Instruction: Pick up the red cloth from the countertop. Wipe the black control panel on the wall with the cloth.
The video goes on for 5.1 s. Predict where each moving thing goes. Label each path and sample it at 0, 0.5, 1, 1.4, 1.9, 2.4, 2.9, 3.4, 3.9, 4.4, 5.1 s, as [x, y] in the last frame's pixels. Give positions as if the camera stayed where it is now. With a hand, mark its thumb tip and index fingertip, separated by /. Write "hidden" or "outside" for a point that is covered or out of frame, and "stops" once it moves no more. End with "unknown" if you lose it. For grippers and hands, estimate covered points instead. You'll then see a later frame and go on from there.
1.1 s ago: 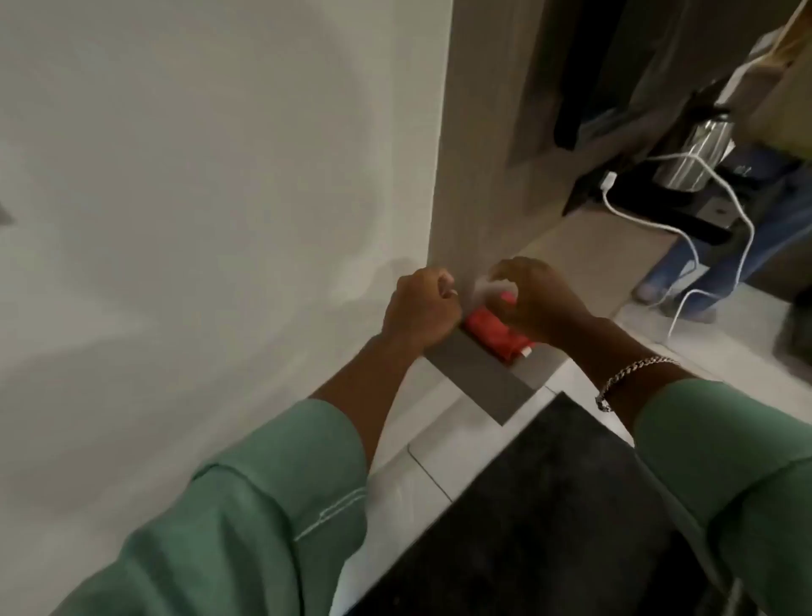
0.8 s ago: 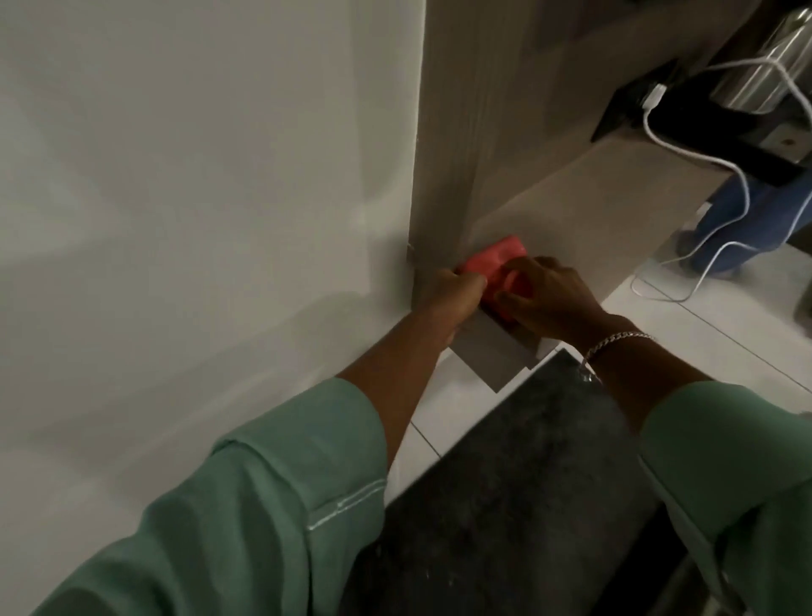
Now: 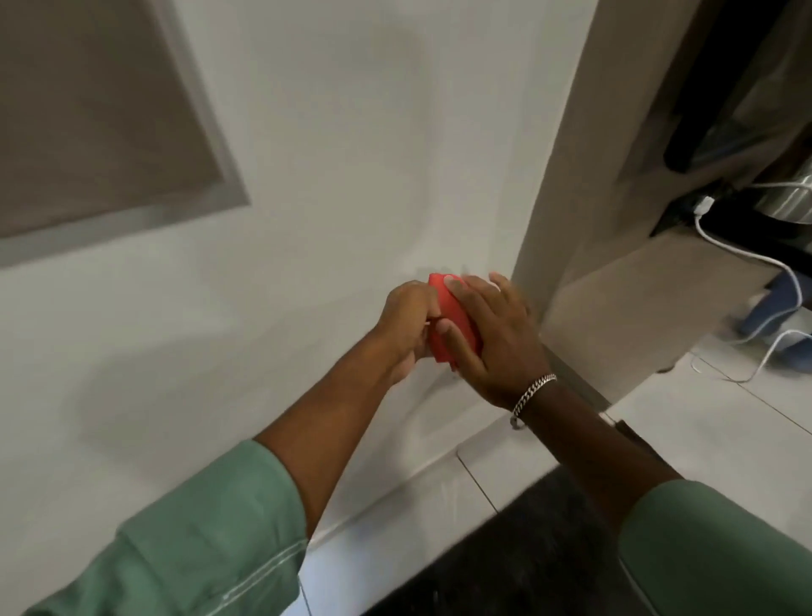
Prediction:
folded red cloth: [452, 318] outside hidden hidden hidden hidden hidden hidden hidden hidden outside
left hand: [427, 314]/[442, 299] outside unknown
right hand: [434, 322]/[441, 275] outside outside outside unknown

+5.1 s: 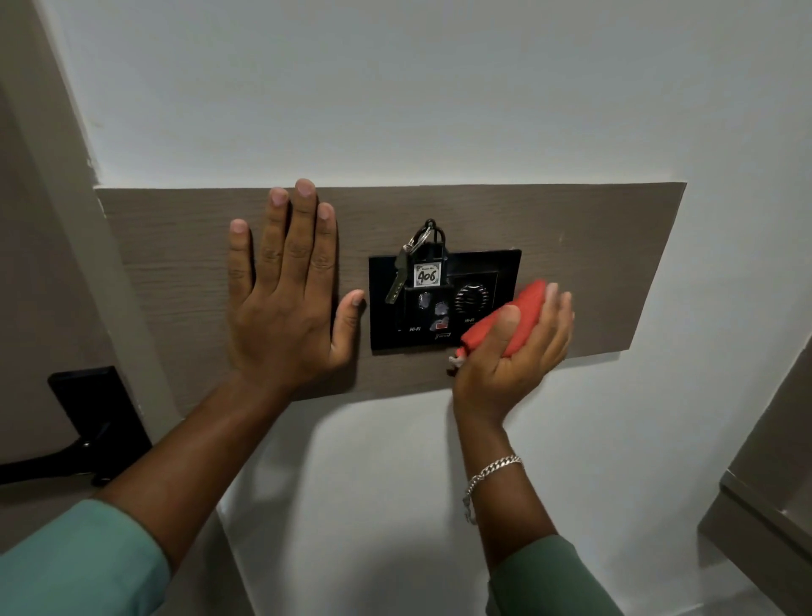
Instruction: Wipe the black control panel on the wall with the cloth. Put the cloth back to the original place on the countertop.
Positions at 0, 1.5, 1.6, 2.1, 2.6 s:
folded red cloth: [507, 323] [471, 321] [472, 319] [562, 336] [729, 482]
left hand: [354, 280]/[315, 200] [366, 312]/[347, 235] [417, 349]/[400, 286] [552, 339]/[542, 323] [697, 447]/[684, 447]
right hand: [517, 310]/[548, 290] [438, 327]/[477, 265] [438, 328]/[482, 261] [520, 357]/[589, 273] [740, 466]/[732, 455]

